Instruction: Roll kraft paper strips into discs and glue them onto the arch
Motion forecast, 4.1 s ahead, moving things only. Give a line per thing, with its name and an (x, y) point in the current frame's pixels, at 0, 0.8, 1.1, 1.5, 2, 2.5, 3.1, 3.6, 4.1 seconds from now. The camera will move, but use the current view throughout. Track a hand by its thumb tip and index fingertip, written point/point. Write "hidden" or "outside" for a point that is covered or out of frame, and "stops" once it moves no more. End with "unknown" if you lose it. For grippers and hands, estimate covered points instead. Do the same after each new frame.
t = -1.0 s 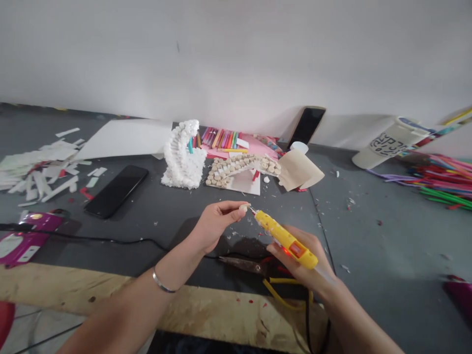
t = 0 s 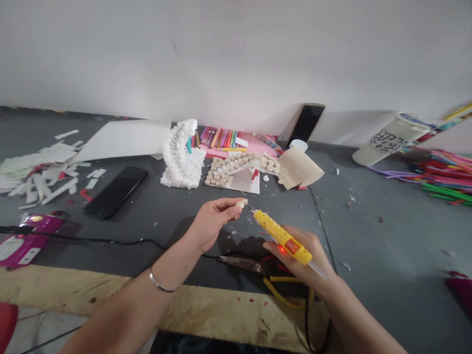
yellow hot glue gun: (283, 238) (320, 233) (322, 228) (326, 216) stops
right hand: (266, 241)/(280, 250) (326, 229)/(323, 220) (288, 208)/(271, 203) (275, 204)/(251, 204) (276, 206)/(252, 207) (275, 208)/(251, 209) (273, 208)/(250, 210) stops

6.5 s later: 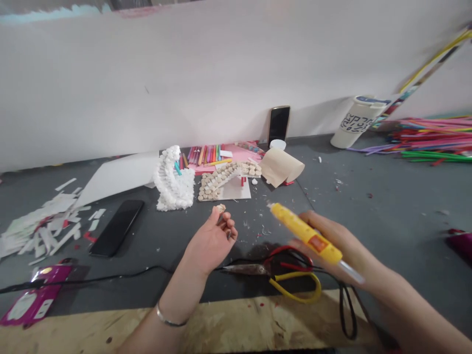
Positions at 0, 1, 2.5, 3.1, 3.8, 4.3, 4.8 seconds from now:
yellow hot glue gun: hidden (260, 246) (284, 242) (303, 217) (307, 219) stops
small rolled kraft paper disc: (221, 208) (225, 211) (222, 210) (240, 222) (245, 229) (243, 222) (229, 196)
left hand: (218, 208)/(222, 211) (224, 208)/(228, 210) (221, 207)/(224, 210) (245, 227)/(237, 222) (239, 227)/(241, 230) (242, 226)/(240, 223) (204, 219)/(204, 209)

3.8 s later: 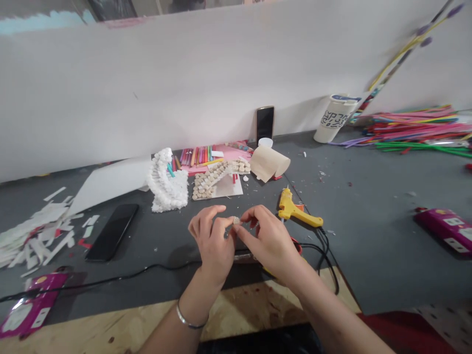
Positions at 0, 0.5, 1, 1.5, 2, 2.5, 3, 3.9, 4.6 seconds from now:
small rolled kraft paper disc: (236, 221) (235, 215) (221, 193) (217, 194) (214, 195) (215, 194) (215, 194) (215, 196) hidden
left hand: (231, 220)/(233, 222) (233, 219)/(231, 216) (198, 217)/(198, 208) (203, 218)/(201, 207) (204, 218)/(201, 205) (203, 218)/(201, 204) (204, 218)/(201, 204) (204, 218)/(201, 204) (202, 211)/(200, 197)
right hand: (240, 225)/(244, 223) (239, 219)/(241, 217) (223, 195)/(226, 194) (218, 194)/(222, 193) (215, 196)/(220, 194) (220, 195)/(218, 196) stops

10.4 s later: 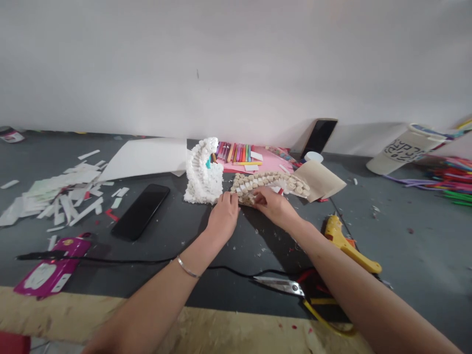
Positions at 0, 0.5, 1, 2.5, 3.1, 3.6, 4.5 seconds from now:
left hand: (236, 207)/(238, 198) (237, 208)/(238, 197) (236, 207)/(237, 197) (247, 192)/(248, 194) (286, 253)/(277, 269) (308, 311)/(301, 311) (331, 259)/(317, 263)
right hand: (256, 205)/(253, 197) (257, 204)/(255, 198) (259, 203)/(257, 195) (300, 230)/(304, 239) (307, 235)/(306, 249) (337, 325)/(328, 348) (348, 268)/(301, 245)

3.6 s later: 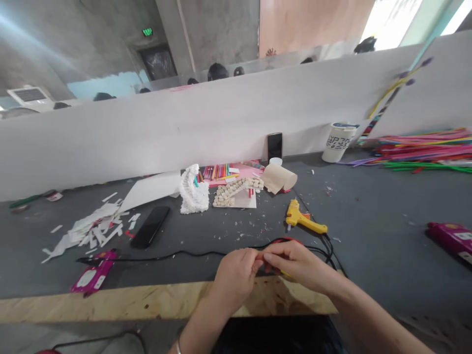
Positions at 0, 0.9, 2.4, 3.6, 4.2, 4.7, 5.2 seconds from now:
left hand: (258, 259)/(259, 264) (248, 214)/(253, 224) (231, 214)/(234, 213) (232, 213)/(233, 214) (231, 213)/(232, 214) (223, 209)/(224, 207) (221, 212)/(220, 204)
right hand: (264, 255)/(263, 272) (257, 217)/(244, 217) (252, 221)/(250, 225) (234, 203)/(232, 204) stops

